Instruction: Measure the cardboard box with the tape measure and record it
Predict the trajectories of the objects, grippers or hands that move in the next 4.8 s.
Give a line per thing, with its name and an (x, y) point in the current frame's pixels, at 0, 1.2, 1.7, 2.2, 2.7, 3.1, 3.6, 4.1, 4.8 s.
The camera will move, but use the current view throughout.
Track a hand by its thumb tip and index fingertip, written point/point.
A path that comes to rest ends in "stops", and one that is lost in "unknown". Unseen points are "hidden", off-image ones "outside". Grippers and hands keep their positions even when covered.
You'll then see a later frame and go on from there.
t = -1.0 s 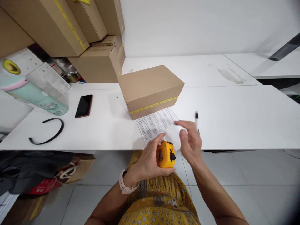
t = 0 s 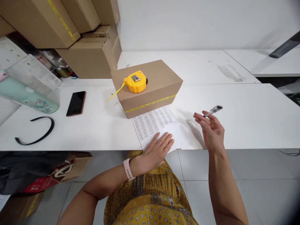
black and clear pen: (209, 113) (184, 125) (184, 125) (185, 125) (185, 124) (185, 124) (185, 124) (186, 124) (184, 128)
left hand: (167, 160)/(174, 141) (171, 152)/(167, 136) stops
right hand: (201, 121)/(204, 114) (164, 125)/(169, 129) (164, 125)/(169, 129) (165, 124)/(170, 129) (164, 125)/(169, 129) (165, 125)/(170, 129) (165, 125)/(170, 129) (166, 124)/(171, 128) (165, 123)/(170, 124)

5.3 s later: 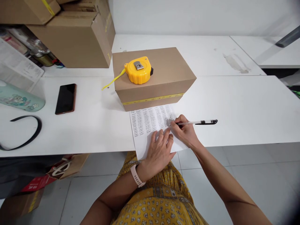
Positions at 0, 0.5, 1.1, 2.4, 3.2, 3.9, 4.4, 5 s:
yellow tape measure: (138, 70) (138, 70) (138, 70) (138, 68) (144, 89) (96, 69) (95, 72) (166, 106)
black and clear pen: (194, 122) (194, 122) (194, 122) (182, 120) stops
left hand: (175, 151)/(171, 135) (175, 151)/(171, 135) (175, 150)/(171, 135) (147, 81)/(141, 62) (149, 82)/(144, 86) (90, 53)/(97, 66) (87, 53)/(98, 63) (189, 97)/(183, 104)
right hand: (170, 122)/(176, 125) (171, 123)/(176, 125) (171, 122)/(176, 125) (199, 111)/(194, 106) (189, 78)/(188, 95) (177, 57)/(178, 66) (177, 57)/(186, 66) (147, 44)/(154, 50)

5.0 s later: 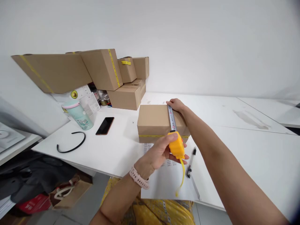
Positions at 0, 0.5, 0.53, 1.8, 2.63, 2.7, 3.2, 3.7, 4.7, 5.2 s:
yellow tape measure: (176, 144) (181, 153) (179, 153) (163, 164) (168, 177) (169, 177) (166, 182) (160, 195) (159, 187) (150, 164)
cardboard box with yellow tape stripe: (162, 123) (162, 123) (162, 123) (167, 118) (168, 117) (168, 117) (168, 118) (162, 123) (163, 121) (163, 121)
black and clear pen: (191, 162) (191, 162) (191, 162) (191, 162) (191, 162) (191, 162) (191, 162) (191, 162) (191, 161) (209, 167)
left hand: (180, 136)/(184, 142) (187, 144)/(185, 148) (185, 146)/(184, 148) (170, 168)/(168, 155) (174, 184)/(170, 167) (174, 185)/(170, 167) (171, 201)/(168, 174) (163, 214)/(164, 182) (163, 200)/(158, 165) (178, 189)/(177, 169)

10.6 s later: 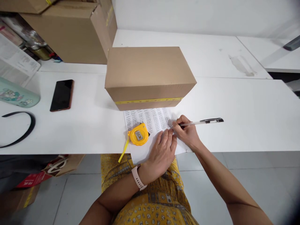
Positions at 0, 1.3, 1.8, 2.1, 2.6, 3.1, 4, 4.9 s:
yellow tape measure: (139, 134) (139, 134) (139, 134) (139, 134) (139, 134) (139, 134) (158, 140) (88, 61)
black and clear pen: (198, 122) (200, 122) (199, 122) (200, 122) (200, 122) (203, 127) (202, 132) (202, 132)
left hand: (174, 147)/(174, 134) (174, 148)/(174, 135) (175, 149)/(174, 135) (175, 148)/(174, 136) (175, 148)/(174, 135) (176, 153)/(175, 138) (172, 166)/(165, 135) (81, 45)/(92, 55)
right hand: (172, 123)/(178, 127) (174, 123)/(180, 126) (174, 122)/(180, 126) (174, 123)/(180, 127) (174, 123)/(180, 126) (189, 116)/(189, 114) (191, 156)/(183, 150) (175, 61)/(176, 62)

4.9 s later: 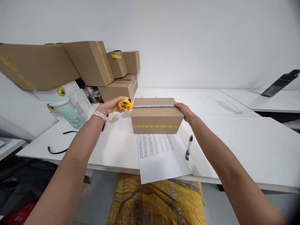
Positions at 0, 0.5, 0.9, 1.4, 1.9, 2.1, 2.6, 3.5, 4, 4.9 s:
yellow tape measure: (125, 104) (137, 103) (139, 101) (139, 101) (183, 143) (180, 131) (179, 135) (141, 106) (168, 139) (172, 143)
cardboard box with yellow tape stripe: (157, 116) (168, 114) (170, 113) (171, 114) (168, 111) (168, 111) (168, 111) (175, 108) (172, 104) (171, 102)
left hand: (127, 99)/(129, 102) (139, 96)/(141, 99) (143, 95)/(144, 98) (144, 94)/(145, 97) (192, 135)/(186, 135) (188, 118)/(185, 124) (187, 118)/(185, 124) (147, 100)/(146, 101) (179, 137)/(174, 132) (181, 139)/(176, 135)
right hand: (173, 105)/(174, 105) (184, 105)/(185, 106) (187, 105)/(189, 106) (187, 105)/(192, 108) (174, 96)/(175, 97) (172, 96)/(174, 97) (171, 96)/(173, 97) (191, 96)/(192, 98) (186, 91)/(183, 93) (186, 91)/(177, 89)

